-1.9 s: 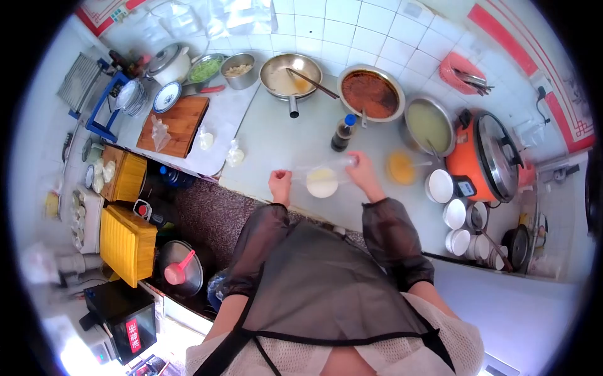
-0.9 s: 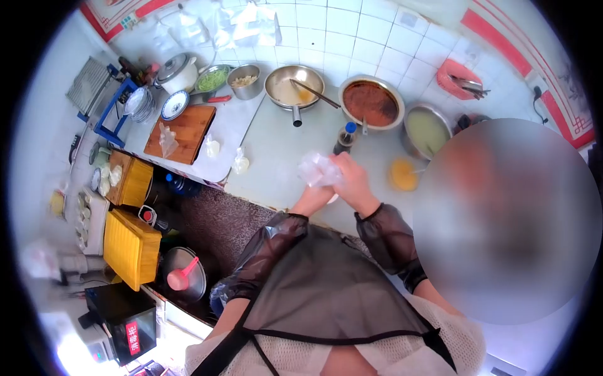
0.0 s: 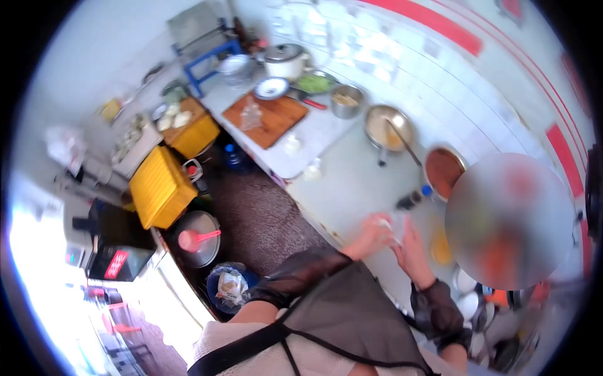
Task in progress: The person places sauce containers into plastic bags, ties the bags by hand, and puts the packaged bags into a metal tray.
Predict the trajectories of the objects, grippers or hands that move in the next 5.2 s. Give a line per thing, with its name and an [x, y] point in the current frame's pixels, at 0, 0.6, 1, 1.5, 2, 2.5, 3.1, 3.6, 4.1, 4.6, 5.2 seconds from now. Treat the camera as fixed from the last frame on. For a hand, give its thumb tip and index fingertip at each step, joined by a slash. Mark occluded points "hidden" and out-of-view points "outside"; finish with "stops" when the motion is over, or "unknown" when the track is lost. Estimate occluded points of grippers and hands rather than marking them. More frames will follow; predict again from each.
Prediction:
clear plastic bag of pale sauce: [395, 228] [388, 220] [379, 206] [353, 213] [326, 207] [310, 219] [309, 206] [317, 207] [315, 222] [320, 225] [262, 205]
small tied bag of pale sauce: [313, 170] [313, 170] [313, 170] [313, 170] [313, 170] [313, 170] [313, 170] [313, 170] [313, 170] [313, 170] [301, 160]
left hand: [389, 240]/[391, 236] [378, 231]/[378, 227] [362, 219]/[362, 214] [346, 214]/[345, 211] [323, 206]/[323, 203] [310, 195]/[310, 192] [309, 199]/[309, 196] [316, 207]/[317, 207] [315, 212]/[313, 209] [312, 217]/[320, 216] [252, 196]/[258, 197]
right hand: [399, 240]/[411, 216] [393, 221]/[401, 200] [383, 215]/[388, 194] [360, 210]/[361, 195] [343, 200]/[340, 183] [322, 214]/[320, 209] [312, 202]/[318, 199] [324, 204]/[327, 202] [318, 212]/[323, 207] [320, 210]/[320, 206] [292, 147]/[297, 143]

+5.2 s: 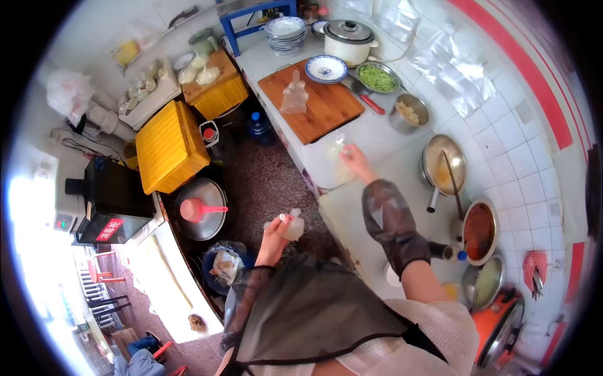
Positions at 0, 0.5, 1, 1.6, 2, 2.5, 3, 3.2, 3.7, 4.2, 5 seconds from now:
clear plastic bag of pale sauce: [293, 227] [206, 162] [167, 131] [122, 95] [128, 103] [129, 104] [129, 104] [129, 104] hidden hidden hidden
small tied bag of pale sauce: [344, 172] [236, 105] [173, 73] hidden hidden hidden hidden hidden hidden hidden hidden
small tied bag of pale sauce: [336, 150] [233, 88] [173, 60] hidden hidden hidden hidden hidden hidden hidden hidden
left hand: [284, 219]/[291, 219] [199, 155]/[204, 157] [160, 126]/[163, 126] [122, 91]/[123, 93] [131, 91]/[128, 93] [127, 96]/[123, 95] [140, 116]/[137, 116] [142, 113]/[139, 113] [170, 102]/[169, 97] [243, 138]/[244, 127] [270, 248]/[285, 241]
right hand: [340, 157]/[345, 151] [324, 142]/[333, 141] [171, 74]/[176, 73] [145, 74]/[146, 72] [144, 64]/[144, 64] [148, 66]/[151, 64] [148, 63]/[148, 60] [153, 62]/[154, 62] [211, 98]/[212, 97] [417, 98]/[418, 98] [277, 271]/[278, 270]

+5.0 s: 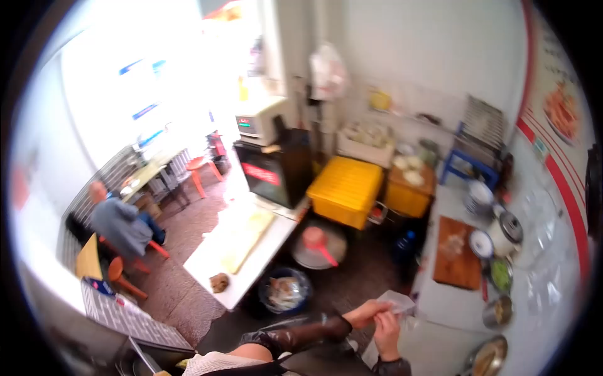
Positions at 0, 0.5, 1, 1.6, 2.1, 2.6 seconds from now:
empty clear plastic bag: [396, 304] [250, 330] [278, 368] outside outside outside
left hand: [387, 304]/[394, 310] [241, 325]/[251, 327] [265, 358]/[277, 350] outside outside outside
right hand: [381, 317]/[382, 317] [263, 336]/[262, 335] outside outside outside outside

